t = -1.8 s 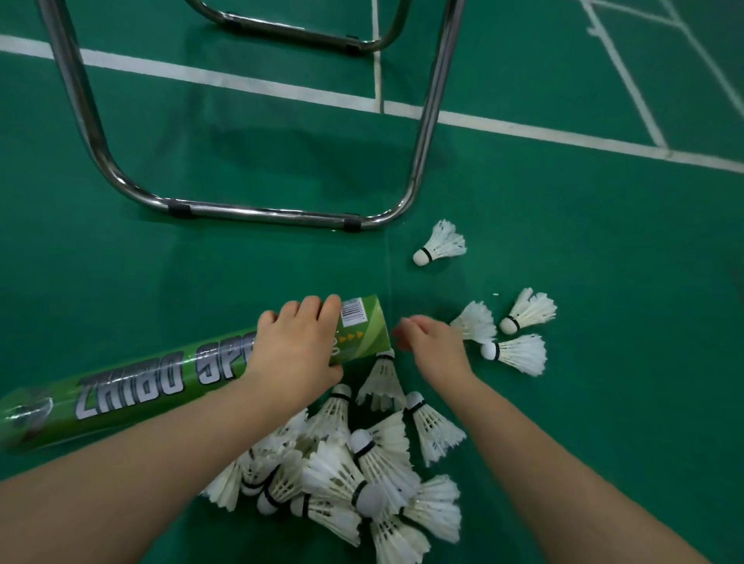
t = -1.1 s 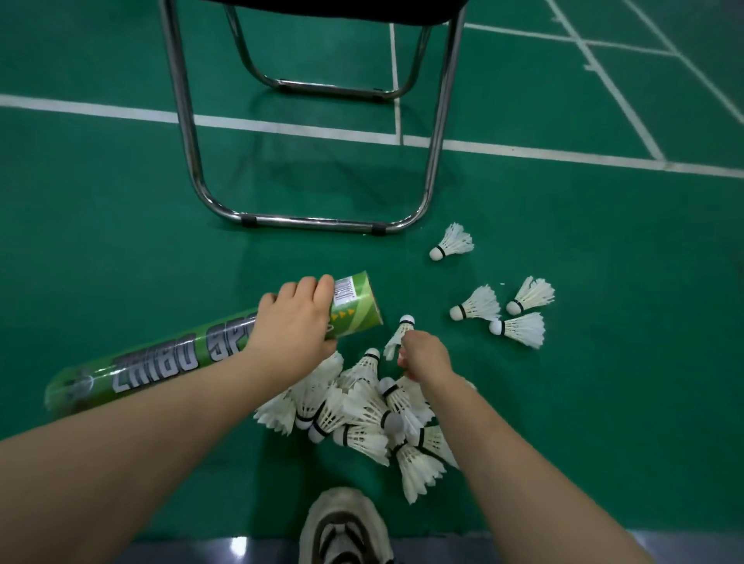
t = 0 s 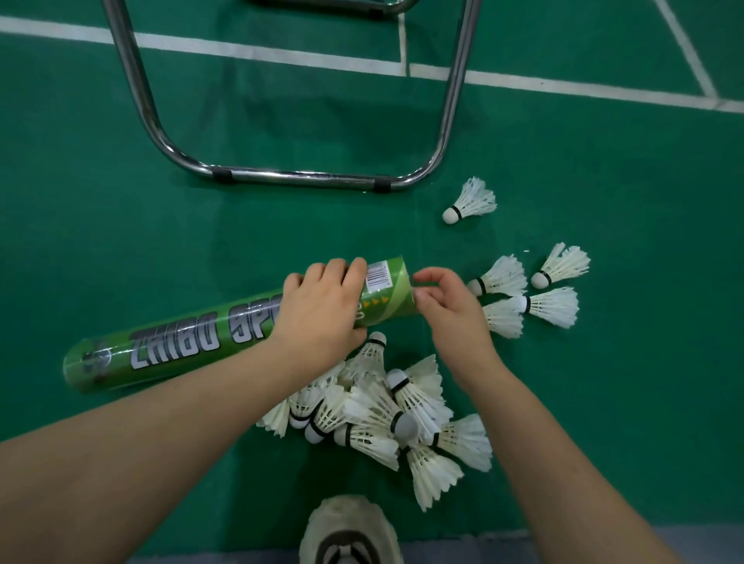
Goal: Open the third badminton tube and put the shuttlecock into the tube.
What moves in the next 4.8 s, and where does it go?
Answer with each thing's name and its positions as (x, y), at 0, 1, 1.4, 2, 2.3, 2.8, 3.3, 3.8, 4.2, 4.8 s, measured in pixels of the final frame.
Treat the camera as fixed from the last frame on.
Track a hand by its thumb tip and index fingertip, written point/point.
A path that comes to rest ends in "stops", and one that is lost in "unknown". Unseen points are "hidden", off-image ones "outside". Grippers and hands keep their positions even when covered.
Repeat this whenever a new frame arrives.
green ZHIBO shuttlecock tube: (238, 326) (288, 322) (289, 321) (289, 322) (255, 318) (228, 322) (220, 323) (240, 323) (231, 320) (215, 316)
white feather shuttlecock: (503, 317) (504, 314) (510, 306) (503, 304) (493, 313) (476, 325) stops
white feather shuttlecock: (418, 401) (418, 401) (418, 401) (418, 401) (418, 401) (418, 401) (441, 298) hidden hidden hidden
white feather shuttlecock: (425, 374) (425, 374) (425, 374) (425, 374) (425, 374) (425, 374) (425, 374) (433, 336) (439, 305) (424, 306)
left hand: (371, 319)/(364, 251) (412, 333)/(416, 276) (411, 333)/(413, 274) (414, 328)/(413, 268) (390, 320)/(387, 257) (358, 321)/(358, 259) (355, 325)/(355, 265) (372, 324)/(371, 260) (361, 322)/(362, 260) (345, 317)/(343, 253)
right hand: (413, 288)/(406, 280) (507, 314)/(505, 329) (518, 301)/(506, 294) (506, 297)/(489, 313) (498, 321)/(491, 313) (410, 370)/(418, 382) (463, 289)/(449, 298) (384, 320)/(361, 307) (474, 275)/(462, 280) (379, 349)/(388, 340)

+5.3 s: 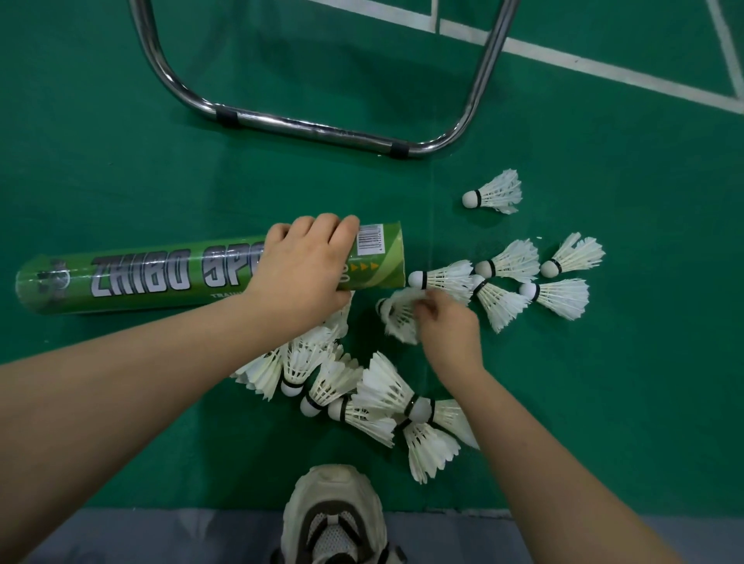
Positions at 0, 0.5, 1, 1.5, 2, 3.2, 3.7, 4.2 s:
green ZHIBO shuttlecock tube: (210, 269) (213, 273) (213, 270) (210, 268) (211, 273) (175, 282) (171, 284) (182, 278)
white feather shuttlecock: (401, 314) (456, 257) (440, 277) (395, 242) stops
white feather shuttlecock: (392, 390) (392, 390) (392, 390) (377, 350) (447, 257) hidden hidden hidden
white feather shuttlecock: (330, 384) (330, 384) (330, 384) (330, 384) (330, 384) (330, 384) (422, 288) hidden
left hand: (352, 284)/(356, 214) (354, 288)/(359, 219) (353, 284)/(356, 216) (349, 282)/(352, 213) (354, 289)/(359, 221) (320, 298)/(323, 228) (319, 300)/(323, 238) (327, 295)/(328, 220)
right hand: (425, 298)/(417, 290) (457, 280)/(452, 257) (448, 289)/(440, 286) (387, 359)/(358, 343) (473, 262)/(462, 276) (326, 353)/(347, 348) (458, 274)/(437, 300) (368, 271)/(343, 261)

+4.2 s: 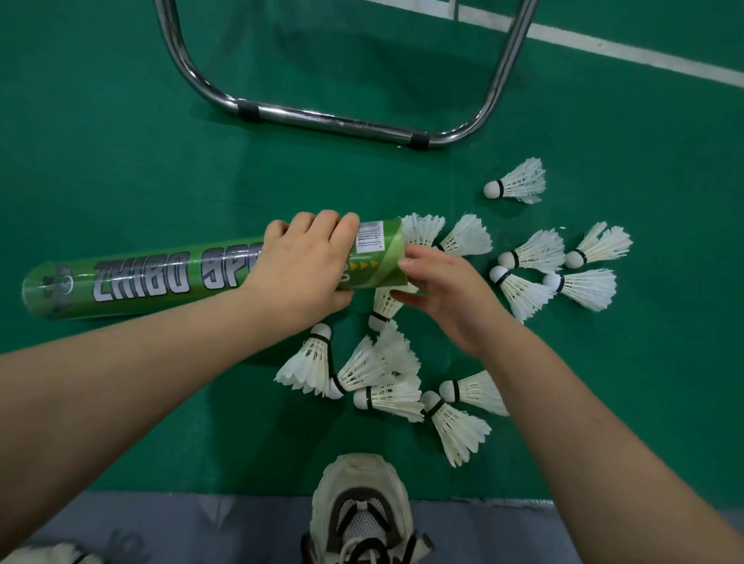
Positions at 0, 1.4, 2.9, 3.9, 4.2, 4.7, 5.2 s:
green ZHIBO shuttlecock tube: (214, 271) (211, 272) (178, 274) (217, 289) (231, 304) (240, 309) (244, 306)
white feather shuttlecock: (387, 305) (415, 249) hidden hidden hidden hidden hidden
white feather shuttlecock: (306, 363) (306, 363) (358, 313) hidden hidden hidden hidden
white feather shuttlecock: (391, 398) (391, 398) (391, 398) (391, 398) (391, 398) (386, 388) (480, 291)
left hand: (354, 286)/(354, 212) (350, 289)/(352, 218) (321, 287)/(321, 220) (353, 316)/(359, 245) (354, 345)/(365, 276) (380, 333)/(389, 267) (385, 325)/(390, 255)
right hand: (398, 262)/(371, 253) (422, 252)/(409, 249) (380, 292)/(374, 290) (411, 315)/(363, 300) (370, 324)/(357, 313) (398, 378)/(412, 350) (511, 292)/(508, 273)

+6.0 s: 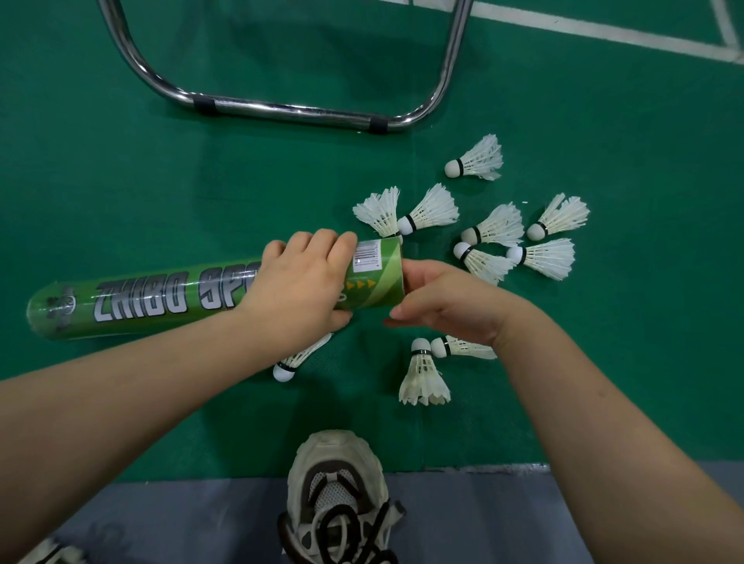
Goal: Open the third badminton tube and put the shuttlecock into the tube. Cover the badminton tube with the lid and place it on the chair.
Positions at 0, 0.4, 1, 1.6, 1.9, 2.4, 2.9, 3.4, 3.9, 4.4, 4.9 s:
green ZHIBO shuttlecock tube: (215, 291) (222, 280) (221, 292) (221, 288) (252, 231) (188, 71) (145, 65) (174, 128) (106, 182) (50, 98) outside
white feather shuttlecock: (423, 374) (422, 375) (463, 287) (410, 250) (416, 139) hidden hidden hidden hidden hidden hidden
left hand: (355, 307)/(352, 230) (361, 285)/(358, 209) (364, 305)/(366, 233) (363, 301)/(364, 220) (369, 236)/(350, 134) outside outside (268, 51)/outside unknown
right hand: (396, 318)/(352, 283) (423, 365)/(427, 345) (452, 304)/(450, 287) (388, 264)/(371, 285) (366, 191)/(375, 195) outside outside outside (47, 5)/(101, 7) unknown

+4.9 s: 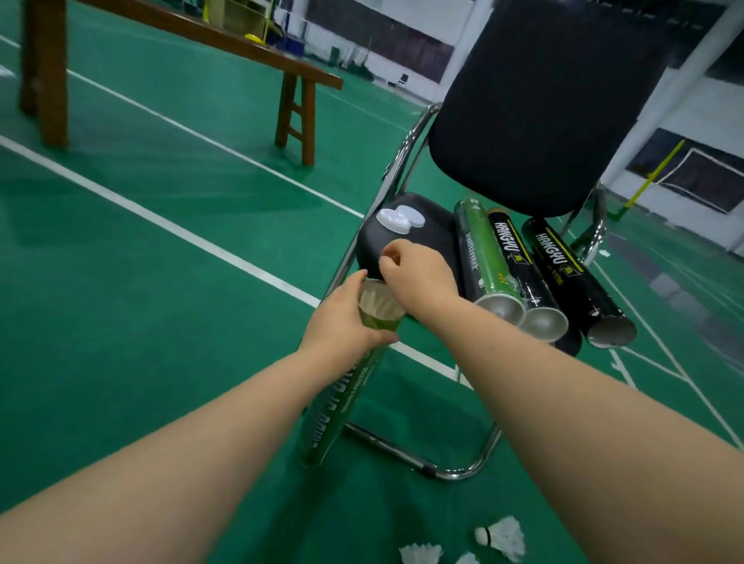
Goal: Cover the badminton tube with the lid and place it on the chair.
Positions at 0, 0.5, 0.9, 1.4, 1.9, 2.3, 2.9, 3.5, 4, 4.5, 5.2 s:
green ZHIBO shuttlecock tube: (346, 378) (330, 362) (329, 365) (329, 374) (321, 381) (323, 396) (345, 400) outside (598, 282) (555, 284) (555, 284)
white plastic tube lid: (393, 221) (389, 220) (385, 221) (350, 310) (341, 321) (335, 347) (370, 388) outside (615, 340) (579, 336) (579, 336)
left hand: (400, 331)/(367, 263) (374, 314)/(352, 264) (373, 318)/(352, 268) (367, 351)/(352, 293) (355, 355)/(341, 291) (354, 382)/(337, 316) (413, 500)/(357, 334) outside (576, 348)/(575, 272) (515, 326)/(527, 278) (501, 327)/(524, 284)
right hand: (386, 254)/(382, 257) (398, 230)/(393, 211) (391, 218)/(397, 222) (363, 287)/(353, 292) (341, 301)/(341, 320) (340, 323)/(336, 344) (314, 426)/(353, 352) outside (612, 347)/(607, 297) (554, 339)/(606, 287) (598, 341)/(586, 302)

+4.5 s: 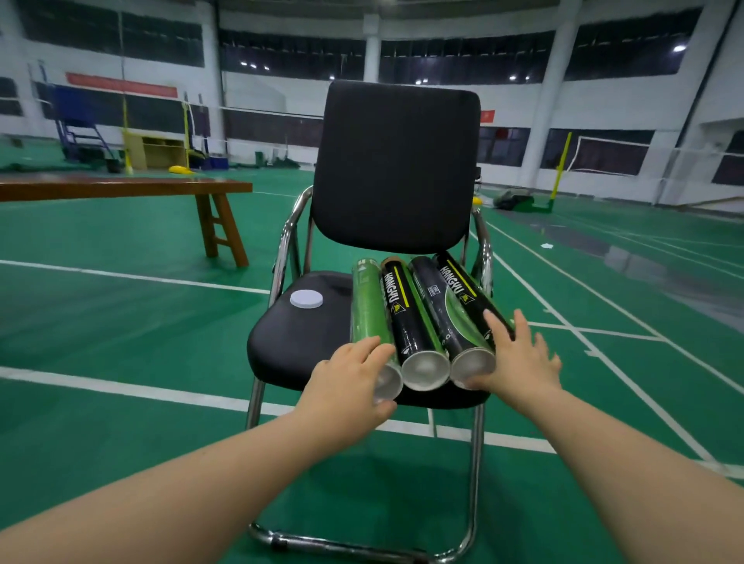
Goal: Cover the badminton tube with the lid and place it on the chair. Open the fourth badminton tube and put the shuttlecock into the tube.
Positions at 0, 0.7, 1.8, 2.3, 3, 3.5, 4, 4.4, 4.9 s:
black HANGYU shuttlecock tube: (472, 298) (475, 300) (490, 300) (398, 273) (138, 490) outside outside outside outside
left hand: (397, 390)/(396, 335) (385, 396)/(394, 342) (398, 375)/(391, 347) (459, 331)/(443, 236) (275, 523)/(267, 405) outside outside outside outside
right hand: (460, 379)/(487, 310) (503, 363)/(480, 328) (508, 340)/(510, 311) (445, 289)/(483, 237) (300, 446)/(280, 447) outside outside outside outside

